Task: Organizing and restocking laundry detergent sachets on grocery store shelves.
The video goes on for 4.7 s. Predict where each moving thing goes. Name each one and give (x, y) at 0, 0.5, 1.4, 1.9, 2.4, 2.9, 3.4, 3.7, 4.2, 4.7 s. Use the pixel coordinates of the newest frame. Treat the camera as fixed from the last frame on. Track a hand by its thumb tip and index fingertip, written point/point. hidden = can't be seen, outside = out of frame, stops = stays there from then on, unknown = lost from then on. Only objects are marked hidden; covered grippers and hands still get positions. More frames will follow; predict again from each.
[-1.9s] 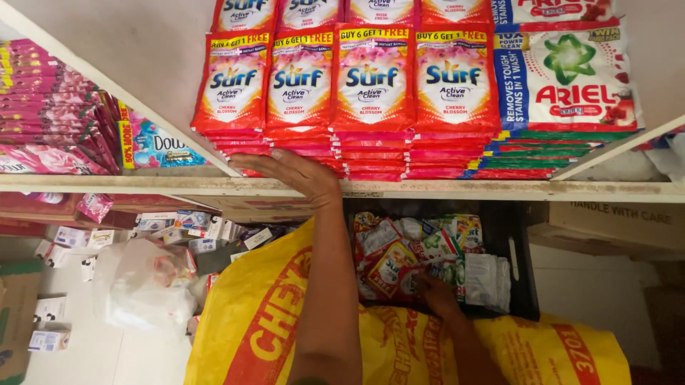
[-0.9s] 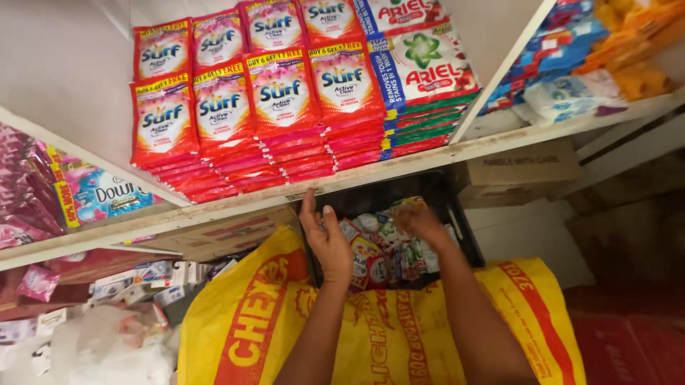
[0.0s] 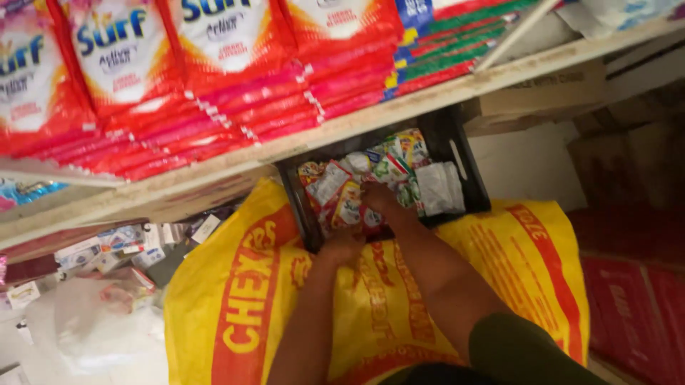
red Surf detergent sachet: (330, 183) (335, 184) (354, 295) (369, 325) (376, 349) (364, 352) (372, 318) (363, 303) (363, 311) (368, 266)
left hand: (363, 239)/(359, 225) (360, 230)/(358, 226) (357, 222)/(361, 212) (349, 235)/(352, 230) (363, 290)/(358, 267) (340, 291)/(344, 272) (367, 284)/(349, 263) (356, 280)/(338, 270) (368, 290)/(362, 259) (342, 262)/(346, 249)
right hand: (362, 197)/(364, 195) (350, 189)/(348, 185) (384, 221)/(381, 199) (386, 239)/(381, 239) (419, 235)/(417, 235) (379, 245)/(370, 241) (387, 231)/(376, 229) (376, 231)/(366, 231) (394, 227)/(383, 231) (386, 229)/(377, 218)

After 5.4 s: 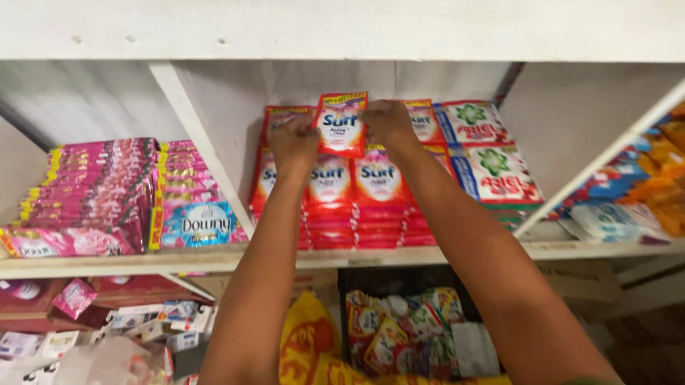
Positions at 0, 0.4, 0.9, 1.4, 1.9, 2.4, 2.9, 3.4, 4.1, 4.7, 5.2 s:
red Surf detergent sachet: (341, 124) (334, 109) (324, 108) (327, 111) (322, 117) stops
left hand: (312, 130)/(314, 125) (312, 113)/(311, 103) (351, 118)/(348, 100) (348, 114)/(344, 99) (323, 164)/(317, 140) (321, 169)/(316, 146) (323, 171)/(320, 148) (366, 188)/(361, 158) (314, 145)/(303, 119) (339, 164)/(325, 169) (357, 316)/(362, 314)
right hand: (360, 114)/(362, 116) (359, 93)/(356, 90) (385, 121)/(378, 114) (361, 148)/(363, 122) (351, 182)/(347, 154) (339, 166)/(345, 140) (350, 156)/(354, 138) (385, 177)/(384, 159) (438, 299)/(430, 291) (433, 305)/(432, 302) (398, 323)/(398, 326)

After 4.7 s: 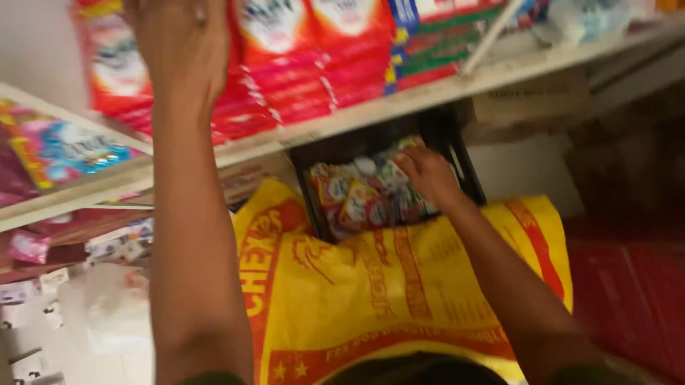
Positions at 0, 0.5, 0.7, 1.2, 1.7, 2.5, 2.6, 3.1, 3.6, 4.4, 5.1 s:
pink Surf detergent sachet: (378, 213) (378, 213) (379, 189) (386, 186) (381, 193) (405, 227) (406, 225) (404, 215) (399, 242) (367, 222) (204, 31)
left hand: outside/(209, 8) (328, 185)/(334, 181) (320, 189)/(324, 187) (330, 190)/(332, 188) (353, 180)/(363, 176) (379, 199)/(380, 193) (385, 197)/(384, 192) (363, 185)/(381, 175) (371, 199)/(382, 191) (362, 213)/(359, 199) (213, 81)/(207, 65)
right hand: (401, 157)/(401, 154) (375, 178)/(376, 181) (373, 181)/(374, 182) (380, 197)/(380, 194) (394, 175)/(387, 167) (420, 190)/(420, 183) (422, 193)/(421, 186) (404, 184)/(394, 172) (404, 195)/(397, 187) (396, 178)/(389, 180) outside

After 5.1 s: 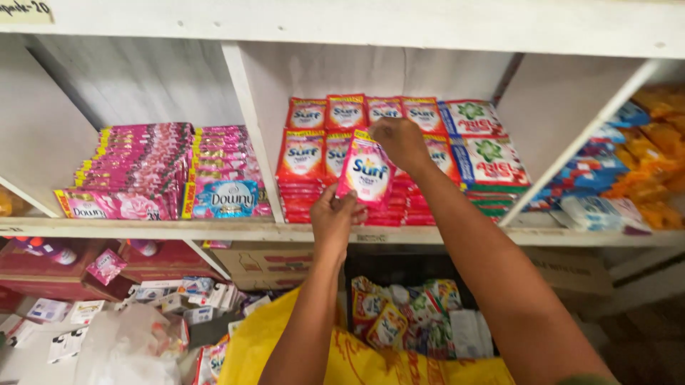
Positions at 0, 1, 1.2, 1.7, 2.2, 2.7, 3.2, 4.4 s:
pink Surf detergent sachet: (367, 169) (345, 145) (347, 145) (351, 145) (355, 173) stops
left hand: (354, 192)/(353, 184) (371, 146)/(363, 125) (367, 148)/(362, 125) (374, 144)/(364, 123) (398, 179)/(393, 154) (348, 185)/(353, 160) (347, 183)/(353, 162) (383, 364)/(377, 363)
right hand: (373, 132)/(372, 129) (381, 159)/(378, 137) (377, 159)/(377, 141) (420, 162)/(418, 141) (434, 185)/(435, 160) (454, 309)/(453, 294) (465, 337)/(461, 329) (380, 328)/(375, 319)

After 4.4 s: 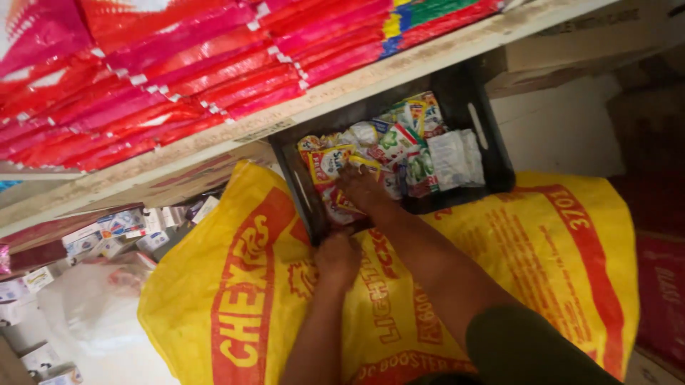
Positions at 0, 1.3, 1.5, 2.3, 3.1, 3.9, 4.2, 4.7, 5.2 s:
pink Surf detergent sachet: hidden (355, 182) (369, 199) (416, 261) (443, 317) (400, 300) (405, 268) (367, 249) (344, 239)
yellow Surf detergent sachet: (359, 182) (372, 217) stops
left hand: (353, 242)/(348, 239) (355, 236)/(345, 223) (340, 199)/(327, 187) (376, 256)/(373, 252) (440, 305)/(446, 286) (368, 278)/(388, 263) (394, 291)/(395, 263) (338, 270)/(342, 250) (289, 270)/(307, 246)
right hand: (347, 190)/(339, 181) (368, 182)/(364, 172) (378, 189)/(370, 186) (467, 230)/(455, 237) (505, 263)/(488, 273) (428, 274)/(430, 277) (445, 240)/(443, 237) (418, 229)/(405, 214) (402, 204)/(390, 199)

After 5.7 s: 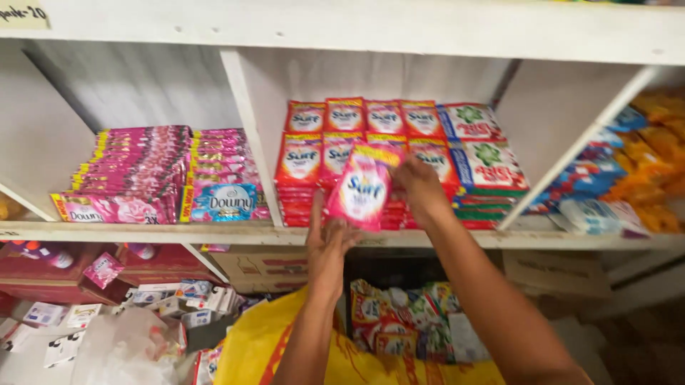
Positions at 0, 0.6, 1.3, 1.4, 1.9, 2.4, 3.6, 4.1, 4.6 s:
pink Surf detergent sachet: (364, 187) (308, 118) (314, 118) (315, 117) (317, 118) (317, 120) hidden hidden hidden
left hand: (344, 223)/(327, 196) (304, 143)/(296, 125) (333, 125)/(326, 109) (333, 126)/(328, 111) (335, 127)/(329, 114) (337, 135)/(327, 120) (361, 289)/(368, 287) (369, 288)/(374, 287) (371, 293)/(373, 291)
right hand: (395, 168)/(392, 164) (342, 90)/(337, 83) (405, 186)/(397, 179) (404, 200)/(395, 194) (422, 278)/(414, 266) (438, 271)/(429, 259) (406, 336)/(406, 334) (398, 339)/(397, 333) (415, 330)/(411, 329)

